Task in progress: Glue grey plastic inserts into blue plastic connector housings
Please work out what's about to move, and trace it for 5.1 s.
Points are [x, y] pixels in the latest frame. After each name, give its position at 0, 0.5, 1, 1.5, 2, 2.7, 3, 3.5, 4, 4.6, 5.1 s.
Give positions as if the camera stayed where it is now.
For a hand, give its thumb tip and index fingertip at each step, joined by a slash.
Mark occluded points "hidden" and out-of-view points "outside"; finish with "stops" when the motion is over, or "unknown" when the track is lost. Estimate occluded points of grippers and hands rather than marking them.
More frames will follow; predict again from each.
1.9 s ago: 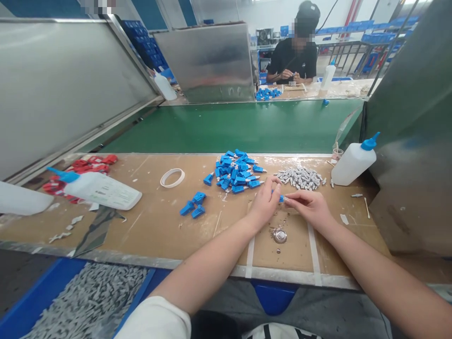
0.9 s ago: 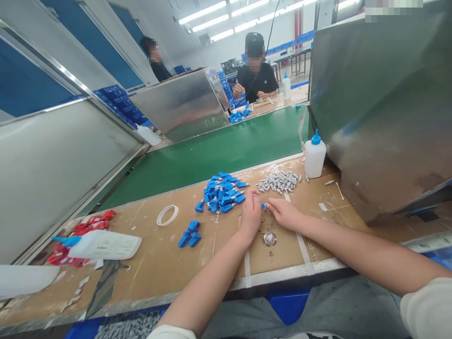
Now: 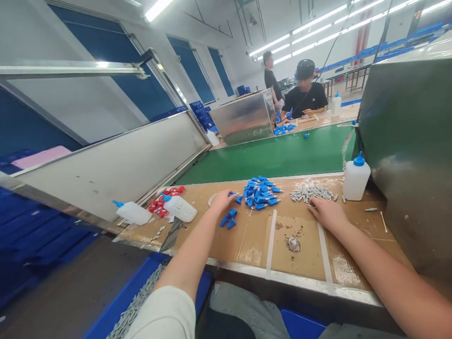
blue connector housing: [232, 220] [232, 220] [264, 208] [289, 200] [287, 208] [287, 206] [290, 212] [291, 210] [276, 201] hidden hidden
blue connector housing: [231, 225] [231, 225] [231, 225] [231, 225] [231, 225] [231, 225] [231, 225] [231, 225] [231, 225] [231, 225] [244, 214]
grey plastic insert: hidden [303, 202] [295, 229] [295, 236] [296, 208] [295, 208] [295, 213] [295, 212] [284, 200] hidden hidden
left hand: [236, 195]/[235, 196] [238, 208]/[235, 208] [264, 209]/[265, 203] [294, 204]/[293, 197] [288, 197]/[289, 207] [288, 200]/[289, 204] [286, 201]/[291, 206] [287, 200]/[291, 207] [277, 196]/[278, 198] [238, 193]/[238, 193] [250, 215]/[253, 212]
right hand: [310, 207]/[312, 208] [299, 208]/[304, 209] [295, 231]/[299, 230] [296, 234]/[301, 235] [297, 207]/[302, 208] [294, 209]/[300, 215] [295, 213]/[300, 222] [296, 213]/[296, 220] [309, 205]/[311, 203] [320, 206]/[315, 205] [302, 203]/[297, 203]

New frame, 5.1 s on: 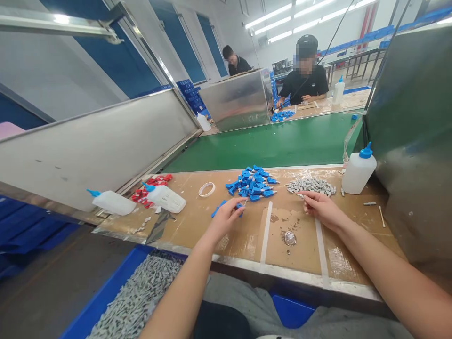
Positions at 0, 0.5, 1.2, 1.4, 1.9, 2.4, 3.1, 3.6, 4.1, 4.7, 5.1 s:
blue connector housing: [238, 206] [294, 207] [278, 190] [281, 188] [280, 191] [289, 201] [288, 202] [282, 209] [282, 208] [248, 177] hidden
grey plastic insert: [302, 196] [299, 200] [292, 218] [293, 230] [291, 230] [297, 201] [295, 203] [290, 210] [290, 210] hidden hidden
left hand: [245, 207]/[248, 204] [295, 194]/[297, 204] [277, 184]/[281, 190] [277, 182]/[280, 187] [278, 182]/[280, 193] [288, 192]/[283, 205] [287, 192]/[279, 204] [281, 186]/[289, 190] [282, 189]/[287, 192] [255, 177]/[254, 178] [230, 186]/[228, 184]
right hand: [301, 196]/[295, 195] [295, 201]/[294, 196] [294, 216]/[295, 216] [294, 232]/[295, 230] [292, 228]/[295, 230] [297, 196]/[305, 208] [296, 205]/[303, 213] [290, 211]/[295, 219] [290, 211]/[293, 217] [310, 195]/[310, 193] [309, 198]/[310, 196]

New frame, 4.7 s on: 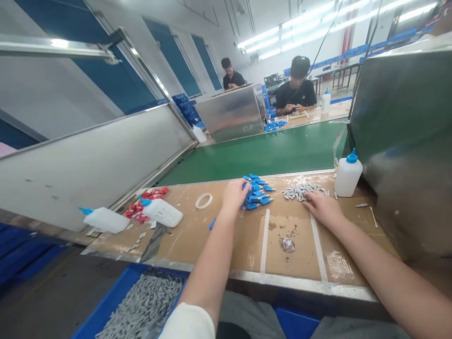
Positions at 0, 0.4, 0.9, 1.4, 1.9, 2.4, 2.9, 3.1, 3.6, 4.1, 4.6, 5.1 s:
blue connector housing: [222, 214] [222, 214] [244, 203] [272, 190] [275, 196] [279, 194] [289, 200] [290, 200] [289, 199] [286, 204] [287, 202] hidden
blue connector housing: [213, 224] [213, 224] [237, 215] [269, 204] [271, 206] [276, 206] [285, 211] [286, 211] [290, 210] hidden hidden hidden
grey plastic insert: hidden hidden hidden [293, 211] [291, 237] [291, 225] [301, 198] [300, 199] [297, 200] [290, 207] [293, 206] hidden
left hand: [252, 186]/[251, 186] [228, 196]/[225, 194] [227, 207]/[228, 212] [273, 183]/[276, 186] [278, 186]/[276, 191] [281, 188]/[283, 193] [291, 196]/[291, 201] [292, 197]/[292, 201] [292, 197]/[290, 200] [286, 196]/[285, 205] [287, 196]/[288, 203] [263, 189]/[260, 182]
right hand: [306, 201]/[306, 198] [306, 204]/[306, 202] [298, 203]/[301, 205] [294, 214]/[293, 212] [295, 237]/[291, 240] [291, 221]/[291, 225] [302, 193]/[304, 198] [302, 193]/[303, 199] [298, 196]/[296, 204] [293, 208]/[294, 215] [295, 207]/[296, 215] [307, 202]/[307, 200]

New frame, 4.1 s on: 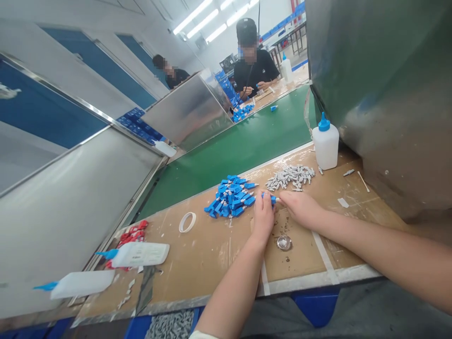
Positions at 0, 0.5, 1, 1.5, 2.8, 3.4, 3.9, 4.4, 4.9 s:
blue connector housing: hidden hidden hidden hidden [254, 200] [258, 199] [270, 205] stops
grey plastic insert: hidden hidden hidden [288, 184] [285, 234] [280, 212] [280, 198] stops
left hand: [268, 191]/[270, 200] [269, 191]/[274, 197] [242, 190]/[237, 183] [271, 196]/[272, 191] [256, 184]/[262, 181] [261, 185]/[268, 192] [272, 188]/[274, 203] [273, 194]/[276, 201] [269, 193]/[272, 208]
right hand: [280, 200]/[284, 206] [282, 198]/[286, 205] [294, 187]/[294, 184] [287, 186]/[292, 188] [285, 235]/[298, 233] [275, 207]/[297, 214] [277, 194]/[296, 203] [278, 194]/[295, 200] [284, 200]/[292, 205]

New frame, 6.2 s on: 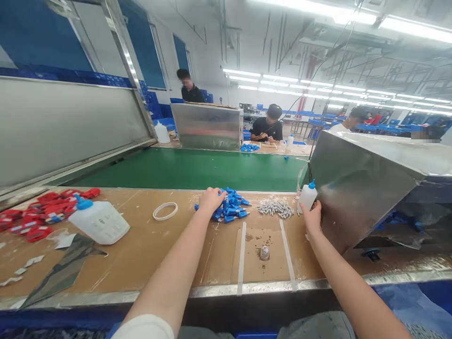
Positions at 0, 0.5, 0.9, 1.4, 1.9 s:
white glue bottle with blue nozzle: [307, 199] [311, 200] [298, 242] stops
right hand: [302, 201]/[314, 200] [301, 197]/[315, 191] [304, 252]/[295, 234] [307, 249]/[295, 235] [307, 248]/[295, 234]

